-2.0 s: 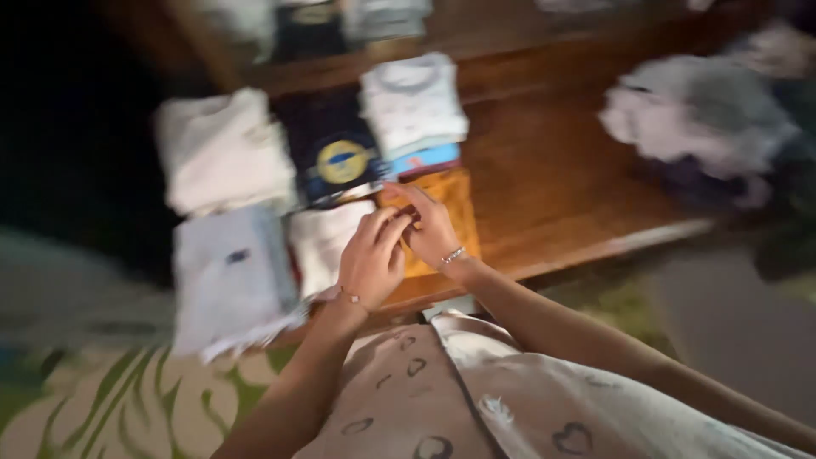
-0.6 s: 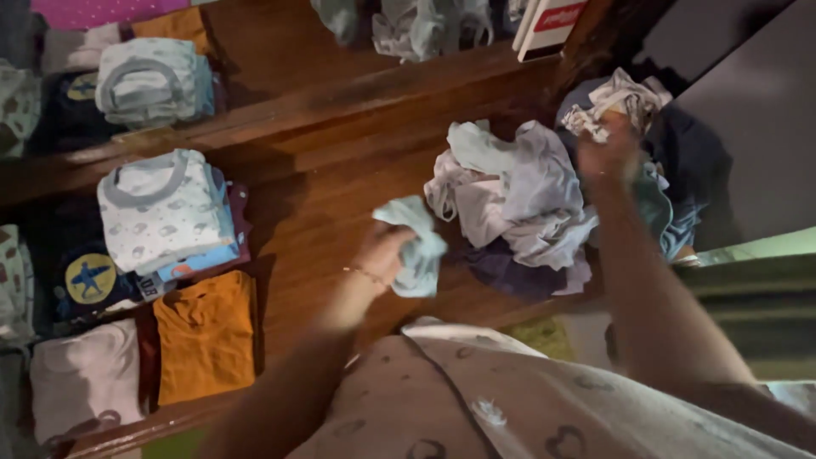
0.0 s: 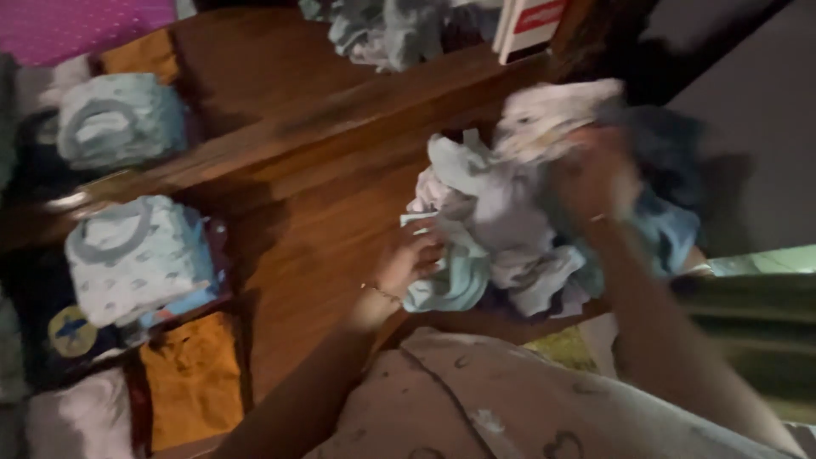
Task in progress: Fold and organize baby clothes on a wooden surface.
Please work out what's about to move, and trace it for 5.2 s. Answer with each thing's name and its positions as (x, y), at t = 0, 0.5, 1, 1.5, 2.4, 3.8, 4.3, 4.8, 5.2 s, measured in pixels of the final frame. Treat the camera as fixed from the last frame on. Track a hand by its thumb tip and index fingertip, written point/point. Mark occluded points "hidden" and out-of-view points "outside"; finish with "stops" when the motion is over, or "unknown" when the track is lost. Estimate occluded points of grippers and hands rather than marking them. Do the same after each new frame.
blue-gray baby shorts: (663, 232) (663, 232) (452, 160) (314, 255) (297, 300) (311, 310) (329, 318) (330, 320) (318, 301)
cream cartoon-print baby garment: (555, 117) (484, 156) stops
sage green baby garment: (564, 204) (577, 221) stops
left hand: (433, 240)/(438, 225) (429, 245)/(429, 234) (330, 207)/(367, 195) (278, 268)/(290, 259) (279, 281)/(260, 270) (276, 375)/(283, 365) (285, 316)/(261, 314) (266, 319)/(244, 317) (313, 320)/(287, 284)
right hand: (562, 165)/(577, 158) (529, 172)/(560, 150) (390, 219)/(387, 212) (451, 275)/(422, 259) (310, 291)/(317, 263) (379, 379)/(379, 368) (353, 271)/(366, 264) (377, 274)/(388, 266) (316, 286)/(307, 250)

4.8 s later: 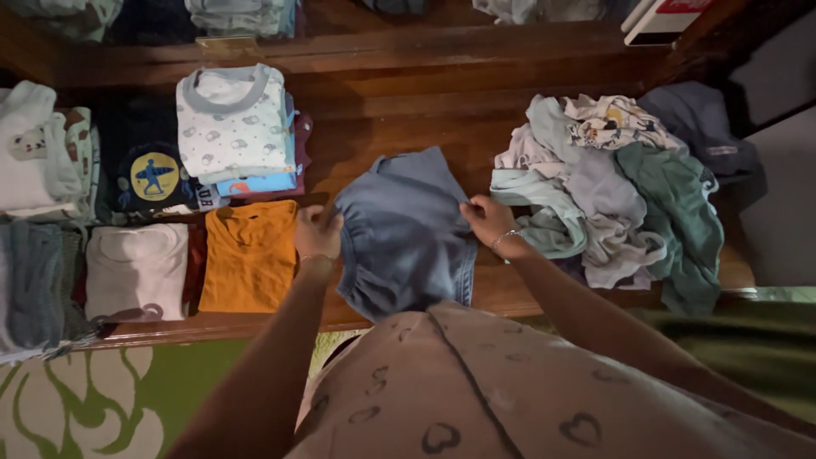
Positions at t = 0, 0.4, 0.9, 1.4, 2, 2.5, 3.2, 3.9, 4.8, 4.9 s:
blue-gray baby shorts: (405, 236) (408, 212) (403, 214) (413, 199) (411, 209) (411, 221) (414, 224) (407, 223) (408, 242) (405, 238)
left hand: (340, 216)/(318, 209) (394, 230)/(379, 186) (367, 186)/(351, 150) (370, 167)/(337, 160) (373, 228)/(369, 230) (354, 239)/(360, 246) (357, 279)/(364, 271) (339, 272)/(347, 251) (343, 242)/(340, 242) (338, 235)/(336, 234)
right hand: (461, 206)/(470, 203) (404, 197)/(404, 159) (411, 160)/(408, 129) (448, 126)/(482, 99) (445, 210)/(473, 187) (465, 225)/(470, 210) (480, 250)/(489, 220) (491, 260)/(472, 249) (455, 226)/(462, 222) (457, 217)/(468, 205)

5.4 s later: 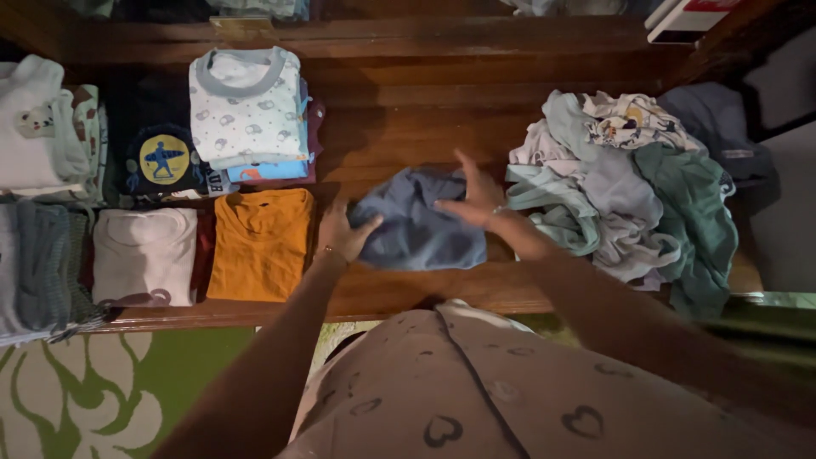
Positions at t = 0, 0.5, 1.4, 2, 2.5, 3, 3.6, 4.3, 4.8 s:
blue-gray baby shorts: (418, 221) (408, 182) (411, 206) (396, 212) (418, 230) (431, 219) (435, 203) (419, 233) (428, 246)
left hand: (380, 216)/(345, 193) (350, 222)/(364, 212) (400, 243)/(367, 193) (340, 254)/(359, 215) (405, 286)/(389, 268) (412, 214)/(396, 207) (440, 227)/(438, 194) (391, 226)/(371, 230) (437, 276)/(424, 241)
right hand: (439, 204)/(458, 149) (492, 197)/(483, 200) (461, 222)/(479, 205) (402, 239)/(402, 195) (457, 275)/(445, 242) (456, 231)/(477, 239) (457, 166)/(461, 178) (464, 197)/(469, 197) (408, 240)/(423, 195)

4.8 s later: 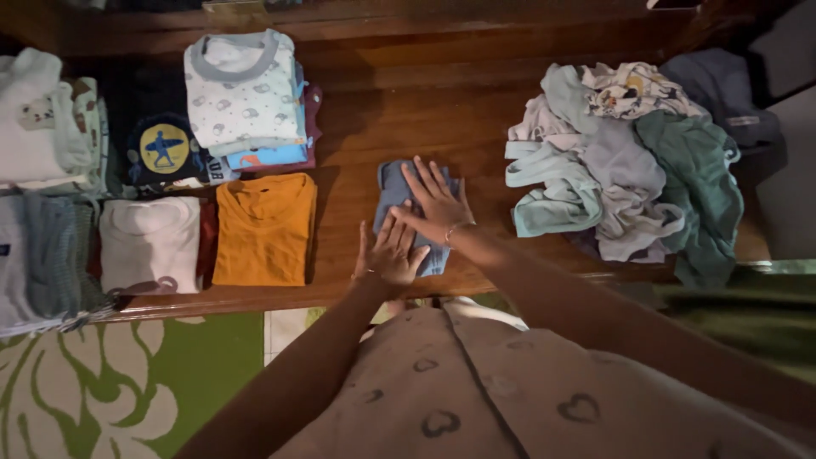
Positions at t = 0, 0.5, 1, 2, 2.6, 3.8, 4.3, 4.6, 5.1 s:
blue-gray baby shorts: (414, 217) (405, 216) (395, 167) (400, 192) (384, 206) (338, 102) (340, 119) (358, 115) (358, 115)
left hand: (426, 246)/(411, 212) (392, 220)/(364, 194) (323, 218)/(359, 217) (364, 216)/(354, 203) (352, 228)/(323, 197) (340, 154)/(307, 106) (359, 204)/(340, 167) (364, 204)/(337, 162) (471, 198)/(475, 171)
right hand: (393, 212)/(406, 165) (412, 174)/(432, 162) (381, 283)/(350, 262) (446, 210)/(462, 202) (415, 218)/(450, 181) (385, 147)/(397, 98) (388, 174)/(392, 156) (394, 187)/(395, 148) (617, 152)/(654, 123)

